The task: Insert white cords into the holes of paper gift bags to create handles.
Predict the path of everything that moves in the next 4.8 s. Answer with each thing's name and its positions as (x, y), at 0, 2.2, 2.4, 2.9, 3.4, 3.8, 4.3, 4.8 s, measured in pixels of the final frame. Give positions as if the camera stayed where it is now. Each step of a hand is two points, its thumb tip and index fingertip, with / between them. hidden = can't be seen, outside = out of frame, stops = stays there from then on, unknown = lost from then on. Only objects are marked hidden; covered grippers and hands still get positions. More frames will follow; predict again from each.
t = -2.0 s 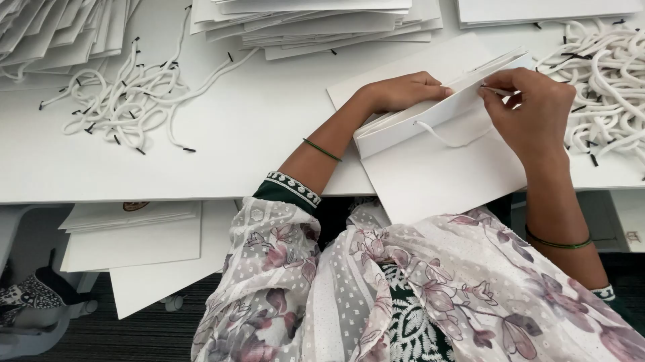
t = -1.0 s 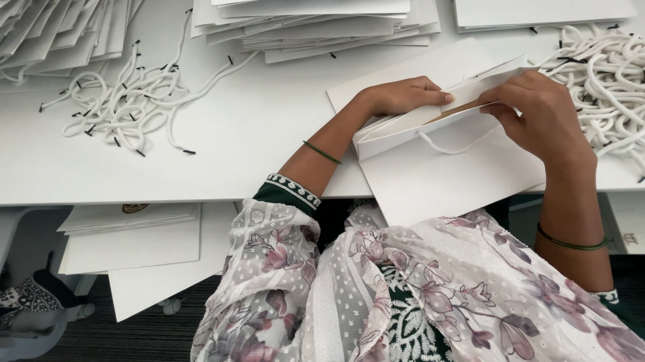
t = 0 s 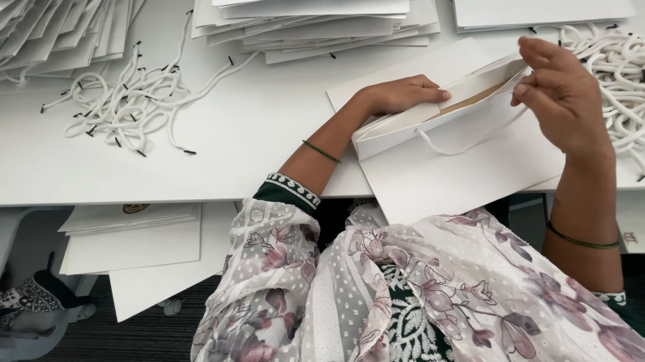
white paper gift bag with logo and cord handles: (445, 135) (524, 1) outside outside outside outside stops
white cord with black tips: (468, 149) outside stops
stack of flat white paper gift bags: (302, 15) (302, 15) (302, 15) (302, 15) (302, 15) (302, 15) outside outside
left hand: (449, 96)/(438, 98) (355, 20)/outside (345, 25)/outside (334, 22)/outside outside outside/(153, 0) (195, 16)/(200, 25) (228, 23)/(232, 36)
right hand: (511, 90)/(512, 98) outside (487, 60)/outside (545, 33)/(529, 8) (498, 6)/outside outside outside outside

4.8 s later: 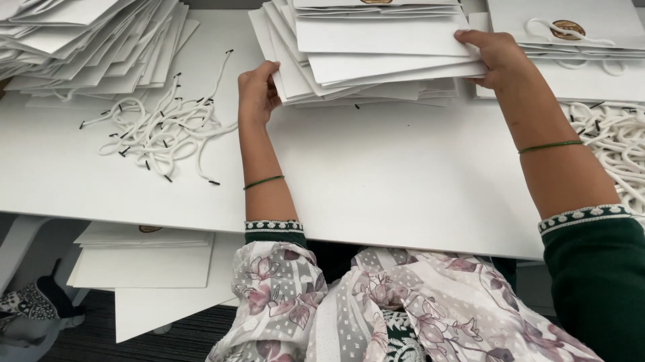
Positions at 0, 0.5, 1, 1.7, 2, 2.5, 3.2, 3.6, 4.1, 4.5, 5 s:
stack of flat white paper gift bags: (373, 40) (407, 60) (404, 74) (467, 82) (480, 83) (479, 80) (468, 72) (468, 104) (476, 142) outside outside
white paper gift bag with round logo: (380, 15) (418, 39) (422, 54) (483, 83) (497, 97) (494, 89) (485, 73) (471, 101) (491, 141) outside hidden
left hand: (275, 64)/(276, 75) (285, 61)/(303, 85) (332, 61)/(307, 56) (373, 84)/(348, 40) (388, 106)/(352, 14) (381, 124)/(377, 63) (392, 56)/(380, 49) (364, 55)/(358, 61) (380, 58)/(388, 71) (348, 36)/(380, 55) (357, 45)/(361, 55)
right hand: (458, 32)/(462, 41) (516, 66)/(502, 74) (474, 66)/(477, 72) (546, 75)/(591, 31) (542, 98)/(577, 51) (527, 108)/(545, 64) (528, 83)/(529, 61) (558, 107)/(524, 95) (580, 187)/(550, 160) outside unknown

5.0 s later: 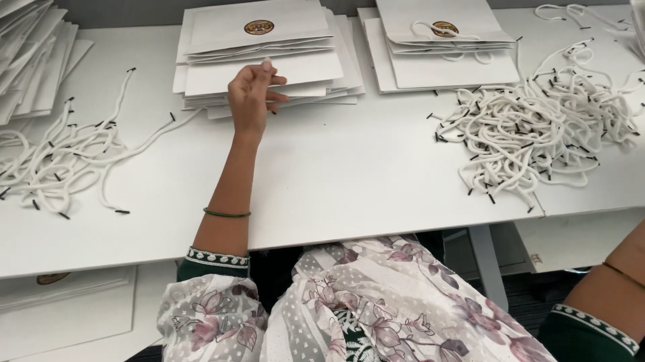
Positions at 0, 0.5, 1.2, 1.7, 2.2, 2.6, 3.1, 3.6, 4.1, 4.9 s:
stack of flat white paper gift bags: (571, 80) (621, 75) (604, 99) (595, 52) (418, 127) (397, 165) (377, 187) (371, 178) stops
white paper gift bag with round logo: hidden hidden hidden hidden (441, 120) (411, 162) (382, 182) (376, 169) stops
left hand: (266, 64)/(275, 74) (281, 124)/(263, 70) (257, 120)/(250, 76) (264, 119)/(256, 76) (270, 75)/(307, 92) (293, 93)/(291, 101) (287, 92)/(279, 93) (304, 118)/(280, 94) (298, 113)/(278, 94) (320, 111)/(309, 107)

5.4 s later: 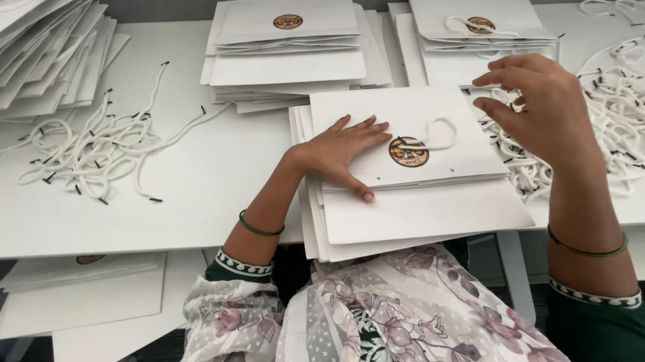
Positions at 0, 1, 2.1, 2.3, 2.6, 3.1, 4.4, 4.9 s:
white paper gift bag with round logo: (413, 166) (413, 166) (408, 164) (410, 162) (410, 163) (412, 163) (406, 174) (402, 180)
white cord with black tips: (443, 133) (432, 113) (434, 126) (435, 122) (435, 124) (440, 126) (489, 142) (421, 144)
left hand: (368, 202)/(384, 132) (365, 204)/(383, 131) (359, 167)/(378, 148) (358, 165)/(370, 157) (364, 162)/(370, 160) (364, 155)/(367, 155) (346, 172)/(362, 161) (372, 191)/(384, 170)
right hand: (478, 96)/(479, 81) (404, 141)/(399, 135) (395, 160)/(383, 159) (396, 160)/(381, 158) (398, 161)/(383, 154) (383, 168)/(378, 162) (544, 134)/(531, 134) (478, 141)/(472, 128)

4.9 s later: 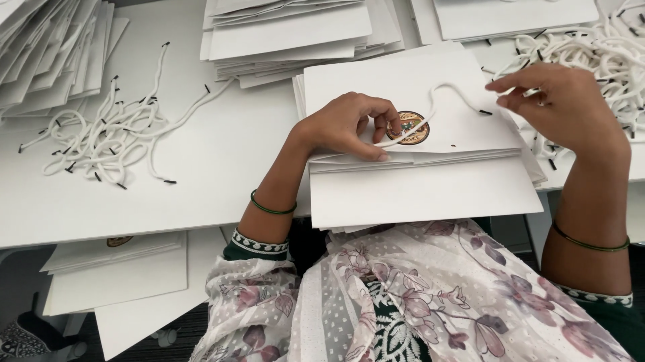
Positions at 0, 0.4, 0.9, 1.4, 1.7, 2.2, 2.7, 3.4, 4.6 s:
white cord with black tips: (433, 101) (442, 93) (441, 104) (443, 113) (445, 111) (440, 105) (432, 117) (454, 107) (438, 97)
left hand: (381, 157)/(393, 134) (382, 143)/(386, 134) (381, 134)/(384, 134) (380, 137)/(383, 140) (379, 138)/(384, 138) (379, 135)/(382, 137) (378, 135)/(381, 138) (378, 130)/(377, 136) (431, 139)/(417, 136)
right hand: (500, 93)/(493, 79) (507, 104)/(508, 100) (466, 123)/(454, 118) (464, 143)/(452, 138) (460, 150)/(444, 135) (458, 142)/(439, 140) (452, 143)/(440, 137) (487, 94)/(501, 60) (478, 119)/(476, 107)

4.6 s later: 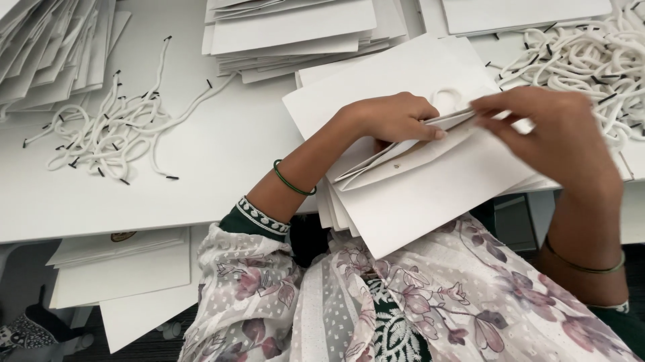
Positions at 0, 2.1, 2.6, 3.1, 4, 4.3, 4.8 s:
white paper gift bag with round logo: (415, 146) (424, 144) stops
white cord with black tips: hidden hidden (460, 144) (456, 129) (440, 140) (443, 139) (427, 141)
left hand: (439, 137)/(424, 134) (427, 115)/(425, 107) (426, 115)/(424, 106) (427, 114)/(426, 105) (430, 114)/(431, 109) (430, 115)/(431, 109) (430, 115)/(432, 115)

